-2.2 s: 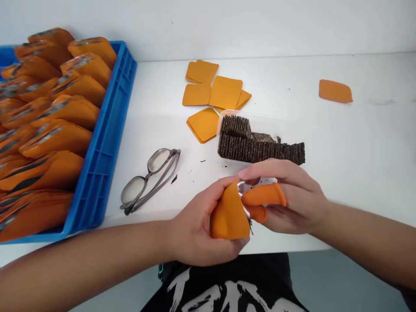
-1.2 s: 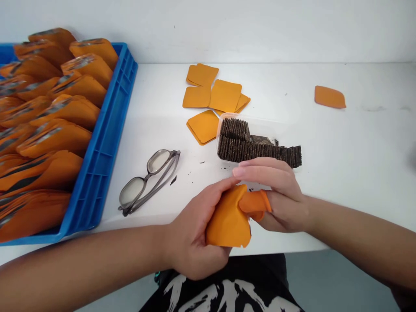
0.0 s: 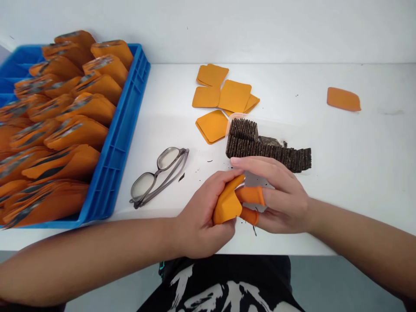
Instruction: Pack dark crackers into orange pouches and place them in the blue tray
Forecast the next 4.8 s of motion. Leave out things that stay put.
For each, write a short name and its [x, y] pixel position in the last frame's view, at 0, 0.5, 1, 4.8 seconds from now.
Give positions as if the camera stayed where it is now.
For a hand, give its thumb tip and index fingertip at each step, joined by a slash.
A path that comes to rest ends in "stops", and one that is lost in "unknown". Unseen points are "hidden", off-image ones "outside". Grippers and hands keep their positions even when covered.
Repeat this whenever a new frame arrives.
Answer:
orange pouch: [228, 201] [238, 207] [236, 205] [296, 262]
left hand: [233, 221]/[247, 175] [245, 228]/[254, 185] [255, 225]/[253, 203] [320, 311]/[294, 200]
right hand: [238, 206]/[240, 200] [254, 202]/[254, 214] [250, 201]/[244, 211] [311, 270]/[297, 267]

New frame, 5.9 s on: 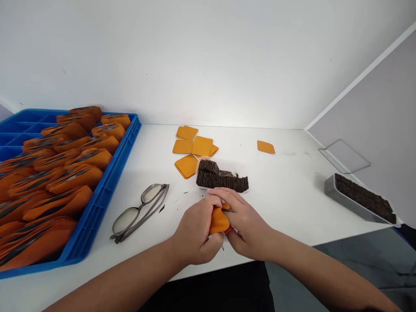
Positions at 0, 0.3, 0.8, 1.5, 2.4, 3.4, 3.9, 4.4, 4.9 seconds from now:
orange pouch: [218, 221] [207, 211] [210, 215] [213, 217] [216, 219] [221, 219] [221, 218] [221, 219] [216, 217]
left hand: [214, 230]/[220, 211] [202, 217]/[209, 207] [206, 220]/[210, 214] [212, 225]/[214, 216] [213, 230]/[215, 218] [220, 235]/[219, 219] [222, 232]/[218, 216] [220, 231]/[218, 217] [213, 226]/[218, 215]
right hand: [232, 226]/[215, 224] [245, 209]/[232, 209] [235, 170]/[238, 171] [229, 174]/[228, 175] [230, 179]/[234, 179] [240, 178]/[237, 176] [242, 178]/[236, 175] [240, 180]/[238, 178] [233, 179]/[238, 185]

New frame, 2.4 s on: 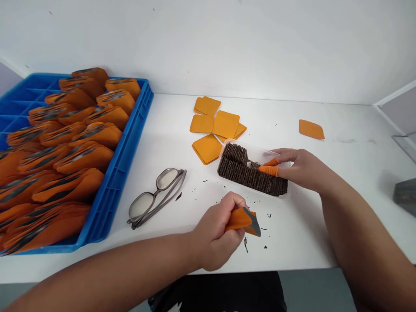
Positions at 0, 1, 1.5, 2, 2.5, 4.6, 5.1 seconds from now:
orange pouch: [242, 220] [248, 220] [248, 219] [247, 218] [243, 218] [237, 212] [241, 222]
left hand: [240, 234]/[242, 219] [246, 238]/[245, 218] [249, 235]/[244, 215] [246, 233]/[244, 216] [239, 229]/[246, 217] [249, 236]/[245, 209] [249, 252]/[249, 215]
right hand: [260, 169]/[264, 168] [271, 168]/[266, 165] [274, 169]/[264, 163] [271, 170]/[267, 167] [265, 171]/[268, 177] unknown

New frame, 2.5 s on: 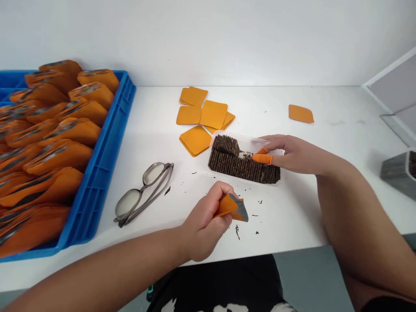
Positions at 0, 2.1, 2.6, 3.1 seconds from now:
orange pouch: [231, 206] [224, 200] [228, 210] [222, 214]
left hand: [228, 218]/[235, 205] [236, 223]/[232, 197] [237, 238]/[237, 203] [239, 248]/[242, 207]

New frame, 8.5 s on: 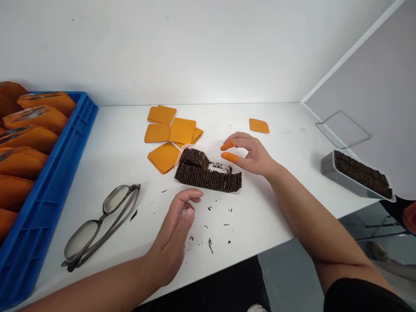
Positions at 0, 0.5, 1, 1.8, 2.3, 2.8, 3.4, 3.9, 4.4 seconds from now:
orange pouch: [164, 157] [164, 157] [164, 157] [164, 157] [164, 157] [164, 157] [164, 156] [166, 157] [181, 162]
clear tub of dark crackers: [208, 172] [208, 172] [209, 172] [207, 172] [205, 173] [200, 183] stops
dark square cracker: hidden hidden hidden [215, 148] [223, 159] stops
left hand: [187, 204]/[198, 198] [193, 207]/[199, 195] [198, 211]/[181, 176] [203, 213]/[187, 178] [204, 216]/[195, 179] [215, 229]/[220, 198] [216, 234]/[225, 202] [217, 233]/[226, 202] [211, 227]/[220, 198]
right hand: [223, 155]/[224, 151] [217, 165]/[223, 165] [218, 162]/[208, 153] [229, 149]/[226, 148] [231, 150]/[221, 147] [171, 165]/[163, 160] [166, 157]/[160, 149] [175, 152]/[167, 149] [204, 154]/[193, 150]

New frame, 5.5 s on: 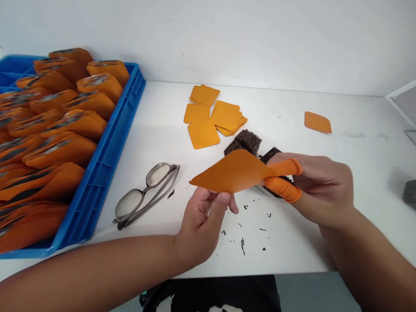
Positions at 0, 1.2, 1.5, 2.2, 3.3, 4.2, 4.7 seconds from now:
orange pouch: [231, 172] [248, 193] [247, 188] [229, 187] [226, 203] [223, 212] [227, 221]
left hand: [225, 190]/[230, 199] [229, 192]/[232, 198] [233, 196]/[232, 193] [228, 194]/[224, 184] [242, 220]/[234, 178] [240, 227]/[250, 207] [255, 241]/[260, 205]
right hand: [267, 186]/[263, 178] [256, 199]/[260, 180] [257, 190]/[262, 198] [240, 193]/[250, 200] [234, 233]/[271, 213] [221, 264]/[228, 223] [240, 203]/[247, 218]

